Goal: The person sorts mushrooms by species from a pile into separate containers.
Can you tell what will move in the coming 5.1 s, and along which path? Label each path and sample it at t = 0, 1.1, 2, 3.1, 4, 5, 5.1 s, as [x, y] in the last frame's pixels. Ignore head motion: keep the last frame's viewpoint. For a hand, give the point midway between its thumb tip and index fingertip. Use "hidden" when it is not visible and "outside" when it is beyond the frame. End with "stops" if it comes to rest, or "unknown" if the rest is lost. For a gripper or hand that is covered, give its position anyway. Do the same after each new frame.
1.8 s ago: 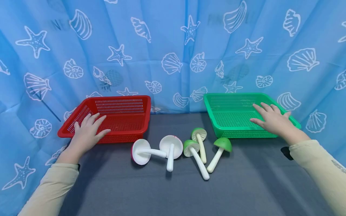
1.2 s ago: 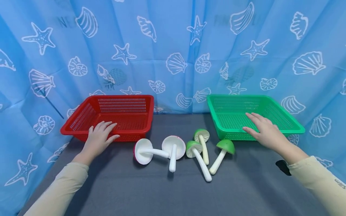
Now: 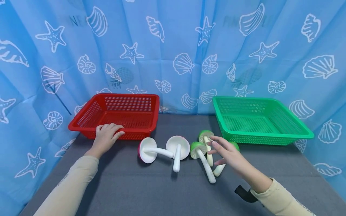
red-capped toy mushroom: [178, 151] [178, 151] [178, 151] [172, 123] [156, 112] [141, 118] [144, 110]
right hand: [214, 140] [191, 151] [183, 153] [176, 125] [160, 114] [155, 116] [159, 117]

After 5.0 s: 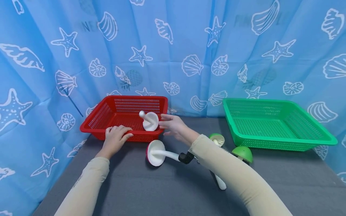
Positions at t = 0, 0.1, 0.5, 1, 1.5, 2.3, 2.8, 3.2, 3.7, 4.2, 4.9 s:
red-capped toy mushroom: [149, 120] [152, 111] stops
red-capped toy mushroom: [161, 153] [161, 153] [161, 153] [161, 153] [161, 153] [161, 153] [161, 154] [161, 156] [159, 151] [156, 138] [154, 124]
right hand: [163, 118] [167, 119] [181, 129] [186, 138] [185, 145] [179, 153] [177, 153] [176, 153] [175, 148] [175, 135] [171, 122]

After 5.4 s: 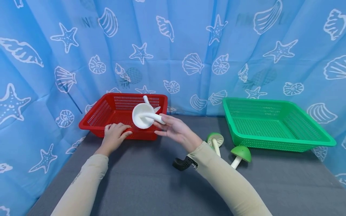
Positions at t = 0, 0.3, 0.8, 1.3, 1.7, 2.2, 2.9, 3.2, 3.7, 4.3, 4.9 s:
red-capped toy mushroom: [148, 116] [144, 116] [146, 122] [148, 125] stops
left hand: [135, 131] [135, 131] [135, 131] [135, 131] [131, 130] [132, 133] [151, 139] [161, 142] [174, 147] [188, 155] [199, 159]
right hand: [163, 114] [158, 114] [151, 115] [172, 115] [193, 119] [216, 121] [245, 126] [256, 127] [265, 132] [271, 137] [275, 140]

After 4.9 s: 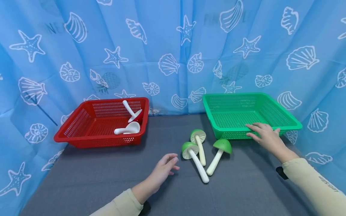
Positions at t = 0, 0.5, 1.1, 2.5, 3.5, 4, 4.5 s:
green-capped toy mushroom: [194, 158] [194, 158] [195, 157] [200, 132] [215, 114] [219, 109] [265, 125]
left hand: [181, 157] [192, 159] [198, 160] [202, 134] [218, 115] [224, 110] [222, 111]

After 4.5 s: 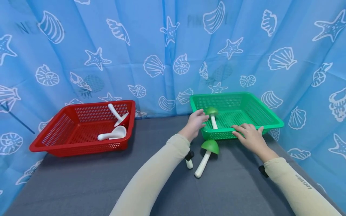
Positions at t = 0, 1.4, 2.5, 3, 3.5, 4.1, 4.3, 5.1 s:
green-capped toy mushroom: [189, 163] [189, 163] [181, 148] [181, 146] [181, 140] [188, 128] [191, 125] [203, 109]
left hand: [209, 112] [183, 142] [187, 149] [186, 148] [187, 141] [193, 130] [196, 127] [205, 113]

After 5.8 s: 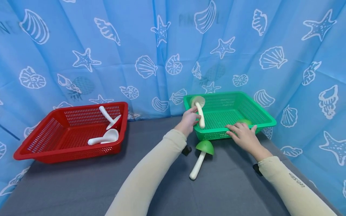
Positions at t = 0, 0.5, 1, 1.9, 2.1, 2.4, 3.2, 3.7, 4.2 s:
green-capped toy mushroom: [200, 109] [220, 127] stops
green-capped toy mushroom: [202, 155] [202, 155] [202, 155] [202, 155] [203, 156] [202, 156] [205, 152] [205, 138] [204, 121]
left hand: [202, 110] [193, 119] [187, 136] [203, 158] [205, 160] [205, 160] [208, 157] [209, 142] [207, 123]

